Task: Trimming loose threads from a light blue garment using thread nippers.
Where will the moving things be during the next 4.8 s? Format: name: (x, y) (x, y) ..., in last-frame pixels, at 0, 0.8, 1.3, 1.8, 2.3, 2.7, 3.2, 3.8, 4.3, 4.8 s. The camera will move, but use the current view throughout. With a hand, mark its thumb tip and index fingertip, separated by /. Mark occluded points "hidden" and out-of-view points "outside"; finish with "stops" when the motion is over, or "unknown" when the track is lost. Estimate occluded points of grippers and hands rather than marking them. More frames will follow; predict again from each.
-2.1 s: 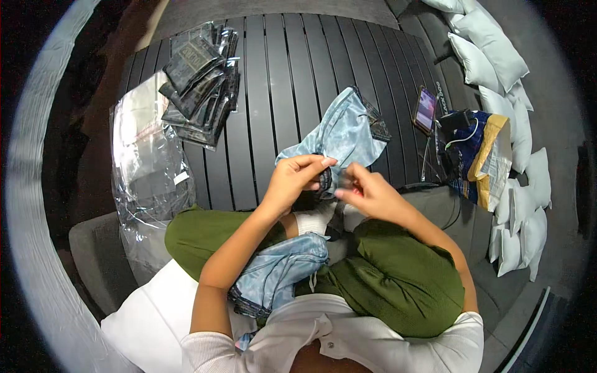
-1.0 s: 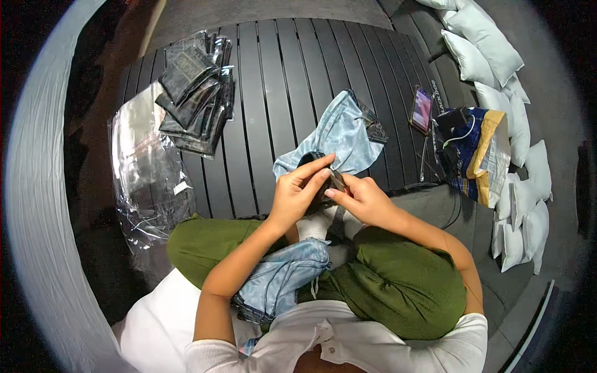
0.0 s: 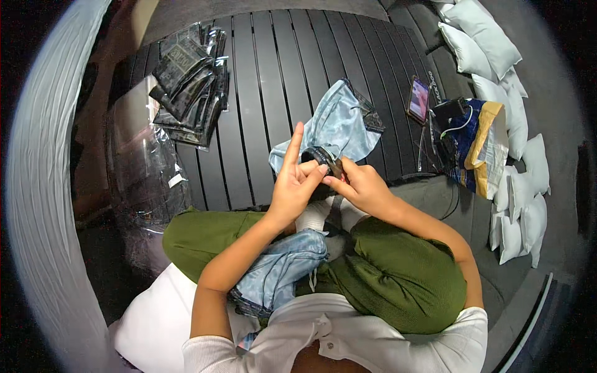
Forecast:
left hand: (324, 166)/(294, 126) (324, 167)/(312, 130) (326, 167)/(329, 154) (330, 170)/(329, 149) (325, 167)/(324, 144) (318, 160)/(318, 138) (327, 172)/(320, 135) (325, 171)/(297, 127) (322, 170)/(277, 128) (323, 172)/(277, 129)

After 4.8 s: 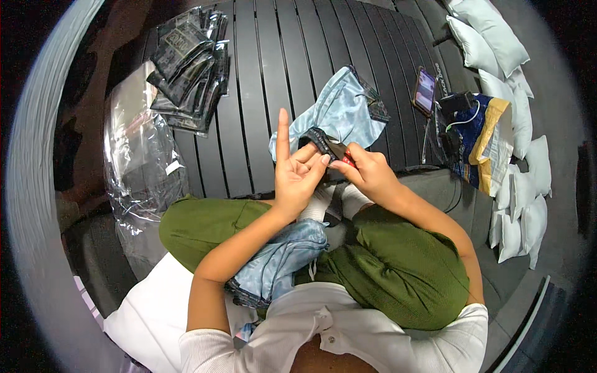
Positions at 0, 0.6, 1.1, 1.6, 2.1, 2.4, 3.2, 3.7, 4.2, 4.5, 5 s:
red-handled thread nippers: (344, 156) (343, 157) (341, 156) (345, 158) (345, 158) (349, 160) (351, 157) (359, 145) (388, 127) (383, 127) (364, 150)
left hand: (326, 160)/(279, 114) (322, 152)/(290, 115) (324, 155)/(295, 117) (324, 158)/(295, 117) (319, 157)/(297, 112) (318, 158)/(297, 113) (319, 161)/(299, 112) (321, 150)/(287, 101) (323, 150)/(319, 114) (333, 164)/(325, 117) (331, 161)/(324, 116)
right hand: (332, 168)/(350, 160) (332, 166)/(348, 160) (331, 166)/(346, 161) (332, 170)/(349, 163) (335, 167)/(351, 163) (338, 170)/(353, 163) (338, 167)/(356, 160) (351, 151)/(360, 154) (359, 142)/(374, 143) (361, 134)/(374, 142) (346, 152)/(360, 144)

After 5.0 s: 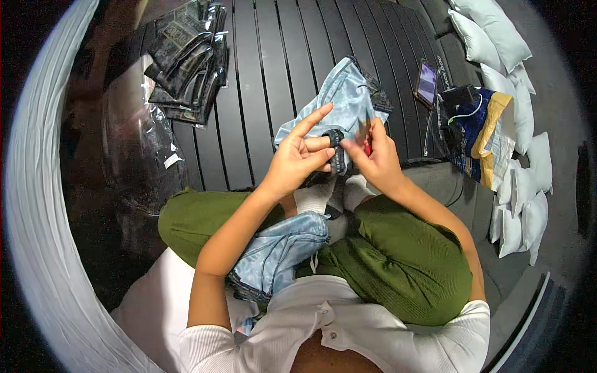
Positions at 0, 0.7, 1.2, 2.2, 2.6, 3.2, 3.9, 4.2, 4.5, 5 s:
light blue garment with dark trim: (340, 107) (341, 108) (340, 108) (326, 122) (330, 119) (370, 179) (304, 96) (312, 109) stops
red-handled thread nippers: (367, 142) (358, 158) (364, 162) (381, 91) (355, 62) (420, 131) (429, 98) (420, 112) (425, 110) (423, 115)
left hand: (333, 152)/(326, 106) (331, 150)/(318, 104) (340, 157)/(333, 114) (261, 106)/(259, 91) (275, 112)/(271, 101) (314, 190)/(326, 185) (226, 177)/(240, 165) (242, 179)/(249, 169) (216, 150)/(216, 149) (247, 157)/(231, 165)
right hand: (347, 143)/(362, 136) (349, 154)/(359, 145) (352, 159)/(362, 155) (382, 91)/(387, 90) (348, 67)/(357, 67) (424, 152)/(429, 136) (418, 113)/(427, 104) (406, 125)/(421, 121) (413, 119)/(426, 117) (411, 123)/(423, 122)

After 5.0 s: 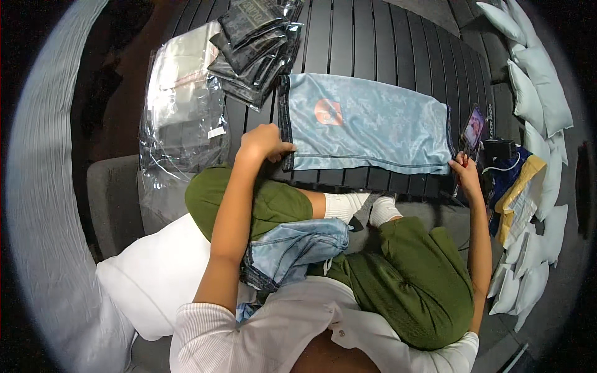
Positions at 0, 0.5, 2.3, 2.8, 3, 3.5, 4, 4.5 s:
light blue garment with dark trim: (366, 123) (367, 124) (398, 128) stops
red-handled thread nippers: (464, 159) (465, 159) (384, 162) stops
left hand: (292, 149)/(274, 153) (285, 139)/(274, 144) (365, 160)/(364, 132) (364, 158)/(359, 127) (364, 158)/(359, 128) stops
right hand: (450, 163)/(462, 165) (452, 159)/(462, 164) (373, 174)/(391, 167) (370, 169)/(390, 167) stops

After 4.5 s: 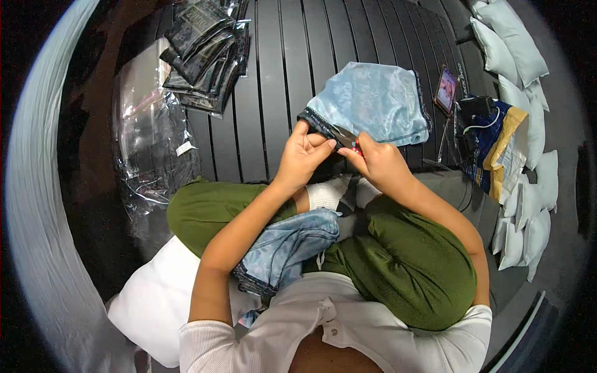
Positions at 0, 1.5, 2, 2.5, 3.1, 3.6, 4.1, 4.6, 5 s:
left hand: (332, 142)/(325, 117) (325, 128)/(328, 128) (330, 135)/(328, 123) (333, 139)/(328, 119) (335, 140)/(326, 120) (335, 140)/(328, 120) (337, 141)/(330, 122) (338, 143)/(333, 124) (338, 146)/(334, 125)

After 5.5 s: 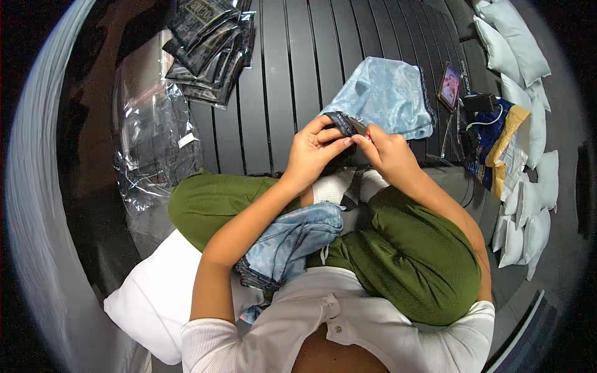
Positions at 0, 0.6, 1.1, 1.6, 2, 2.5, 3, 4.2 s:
light blue garment with dark trim: (378, 101) (371, 101) (371, 106) (375, 104) (372, 110) (372, 124) (383, 70) (354, 127)
red-handled thread nippers: (363, 131) (404, 123) (415, 113) (411, 119) (418, 104) (420, 144) (491, 99) (433, 130)
left hand: (349, 141)/(346, 121) (342, 137)/(334, 106) (343, 146)/(339, 106) (346, 164)/(344, 113) (331, 150)/(329, 105) (324, 164)/(302, 157) (237, 52)/(260, 53) (274, 173)/(249, 179)
right hand: (358, 140)/(372, 141) (385, 127)/(394, 135) (403, 107)/(396, 116) (400, 121)/(395, 135) (410, 87)/(386, 95) (417, 154)/(426, 148) (482, 89)/(492, 101) (422, 144)/(436, 138)

